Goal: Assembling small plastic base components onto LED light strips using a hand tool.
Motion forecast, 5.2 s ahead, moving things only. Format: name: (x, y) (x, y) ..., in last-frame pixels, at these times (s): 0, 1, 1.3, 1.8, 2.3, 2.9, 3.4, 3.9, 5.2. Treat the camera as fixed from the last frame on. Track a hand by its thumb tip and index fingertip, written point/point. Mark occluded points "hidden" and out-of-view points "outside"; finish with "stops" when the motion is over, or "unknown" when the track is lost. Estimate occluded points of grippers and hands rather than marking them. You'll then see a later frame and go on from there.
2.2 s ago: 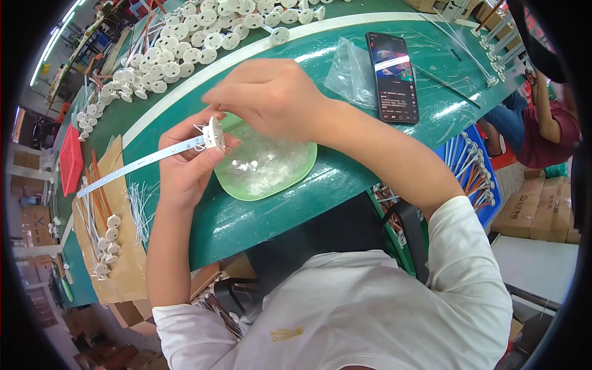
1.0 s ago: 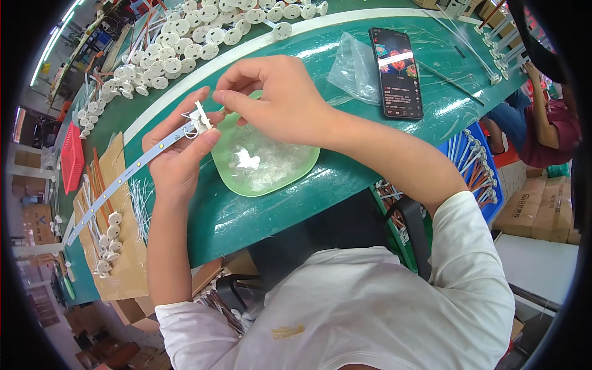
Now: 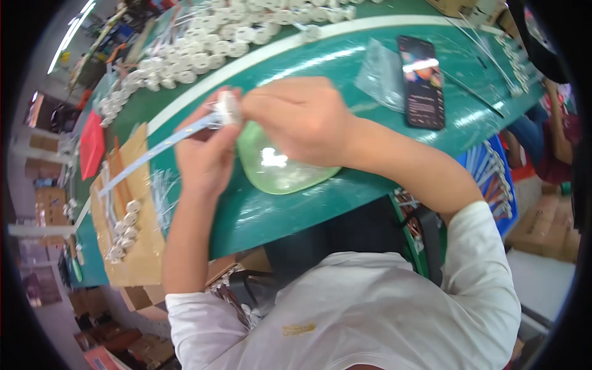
LED strip with round white base: (203, 124) (203, 120) (200, 114) (103, 201) hidden hidden hidden hidden hidden
LED strip with round white base: hidden hidden hidden hidden hidden (196, 19) (213, 36) (232, 80) (225, 99)
left hand: (237, 126)/(227, 89) (237, 125)/(221, 89) (236, 125)/(232, 96) (110, 197)/(106, 207) (124, 128)/(108, 117) (201, 22)/(195, 21) (218, 43)/(216, 30) (243, 120)/(216, 87) (239, 122)/(241, 112)
right hand: (263, 114)/(249, 107) (254, 120)/(246, 111) (253, 123)/(247, 115) (259, 108)/(268, 103) (263, 113)/(279, 106) (252, 133)/(275, 119) (271, 80)/(282, 71) (262, 114)/(254, 103) (284, 126)/(263, 113)

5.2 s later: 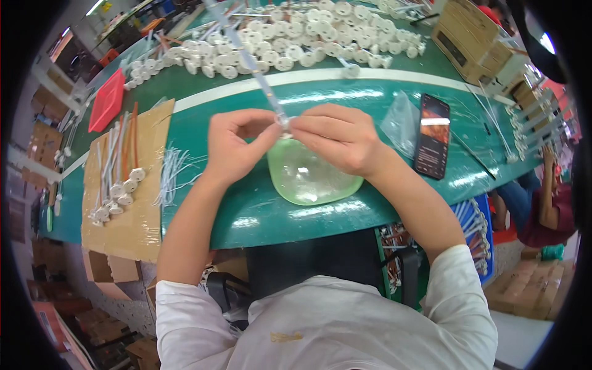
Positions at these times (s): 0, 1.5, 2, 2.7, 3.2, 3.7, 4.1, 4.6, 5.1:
LED strip with round white base: (274, 103) (288, 96) (307, 97) (292, 101) (262, 94) (265, 95) (258, 95) (252, 106) (256, 106)
left hand: (278, 127)/(281, 119) (287, 130)/(289, 100) (295, 134)/(293, 108) (287, 133)/(284, 108) (273, 120)/(280, 103) (270, 128)/(279, 102) (272, 118)/(273, 97) (282, 127)/(269, 104) (283, 126)/(272, 106)
right hand: (317, 142)/(306, 126) (310, 131)/(306, 125) (310, 114)/(306, 111) (299, 117)/(295, 117) (292, 130)/(293, 115) (298, 128)/(299, 119) (300, 120)/(300, 109) (312, 168)/(307, 165) (317, 150)/(310, 146)

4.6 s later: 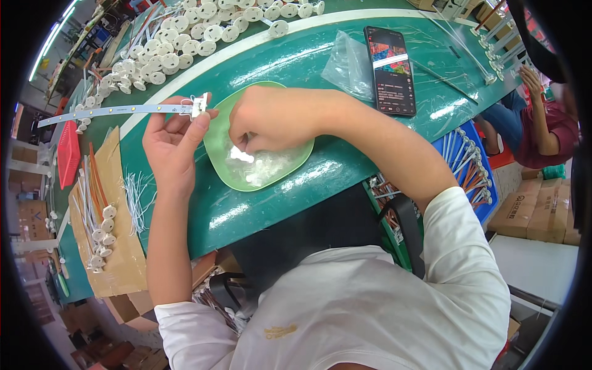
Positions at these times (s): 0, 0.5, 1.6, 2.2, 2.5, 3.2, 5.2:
LED strip with round white base: (172, 109) (175, 108) (161, 122) (162, 127) (163, 128) (173, 126) hidden
left hand: (208, 117)/(191, 99) (208, 116)/(193, 99) (186, 124)/(174, 92) (188, 128)/(175, 95) (190, 142)/(184, 99) (205, 125)/(191, 103) (149, 42)/(165, 22)
right hand: (258, 147)/(253, 145) (254, 128)/(246, 126) (222, 107)/(217, 104) (214, 121)/(204, 115) (219, 129)/(213, 125) (226, 115)/(214, 109) (226, 111)/(238, 104)

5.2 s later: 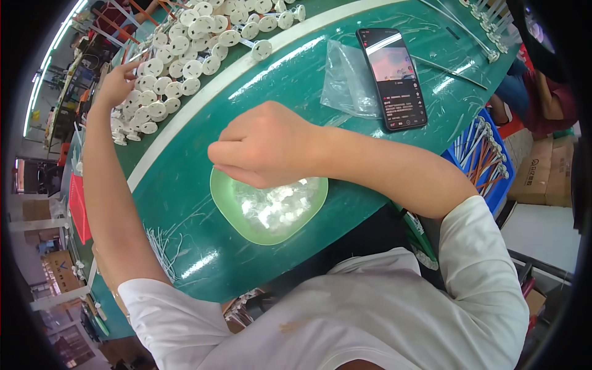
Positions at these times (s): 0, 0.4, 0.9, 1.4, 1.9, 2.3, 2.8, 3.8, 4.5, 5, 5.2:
orange-backed LED strip with round white base: hidden (140, 66) (170, 119) (195, 139) (187, 135) (216, 135) (195, 137) (191, 149) (211, 177) (214, 185) (206, 181)
left hand: (134, 84)/(144, 59) (144, 70)/(145, 57) (177, 137)/(163, 119) (225, 163)/(203, 146) (215, 168)/(188, 152) (225, 165)/(195, 162) (201, 176)/(207, 138) (179, 185)/(218, 144) (223, 192)/(215, 164) (214, 184)/(221, 167) (195, 172)/(213, 162)
right hand: (231, 162)/(242, 155) (236, 165)/(240, 157) (209, 149)/(208, 118) (233, 155)/(219, 156) (233, 159)/(219, 159) (230, 153)/(221, 144) (226, 153)/(209, 143) (229, 176)/(214, 162) (236, 186)/(210, 178) (239, 184)/(215, 196) (218, 176)/(201, 182)

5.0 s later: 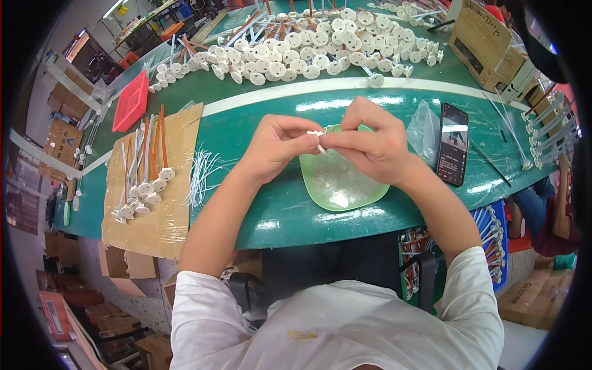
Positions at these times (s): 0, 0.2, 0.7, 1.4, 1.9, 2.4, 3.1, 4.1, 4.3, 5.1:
orange-backed LED strip with round white base: (318, 138) (314, 132) (308, 89) (314, 114) (307, 110) (297, 124) (289, 119) (286, 116) (287, 117) (289, 120)
left hand: (317, 138)/(324, 132) (307, 122)/(319, 126) (300, 112)/(315, 96) (307, 135)/(328, 113) (313, 140)/(319, 112) (325, 143)/(322, 112) (316, 137)/(312, 108) (310, 128)/(309, 101) (312, 128)/(311, 102) (316, 130)/(312, 108)
right hand: (337, 147)/(325, 140) (328, 132)/(323, 125) (331, 123)/(330, 100) (343, 137)/(343, 126) (340, 136)/(339, 131) (343, 186)/(333, 179) (337, 140)/(335, 133) (342, 133)/(335, 116) (342, 134)/(336, 122) (342, 144)/(336, 139)

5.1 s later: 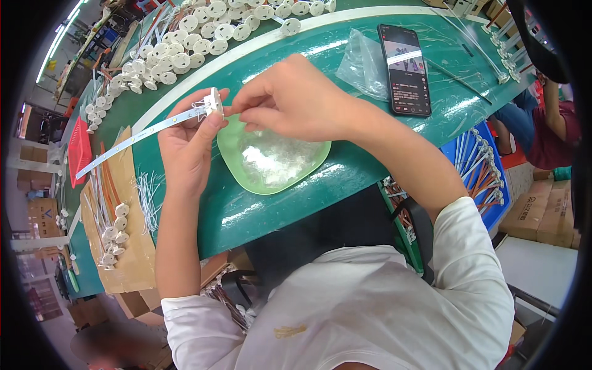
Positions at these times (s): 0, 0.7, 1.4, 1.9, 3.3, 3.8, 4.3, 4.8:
orange-backed LED strip with round white base: (189, 115) (189, 122) (187, 122) (188, 117) (143, 100) (99, 194) hidden hidden
left hand: (220, 112)/(213, 88) (216, 118)/(210, 91) (209, 124)/(209, 91) (217, 120)/(212, 93) (167, 97)/(174, 86) (111, 201)/(101, 205) (158, 57)/(146, 37) (196, 26)/(194, 19)
right hand: (253, 116)/(246, 113) (236, 115)/(229, 106) (241, 114)/(234, 108) (237, 116)/(231, 112) (236, 98)/(235, 87) (250, 91)/(254, 88) (261, 92)/(257, 92) unknown

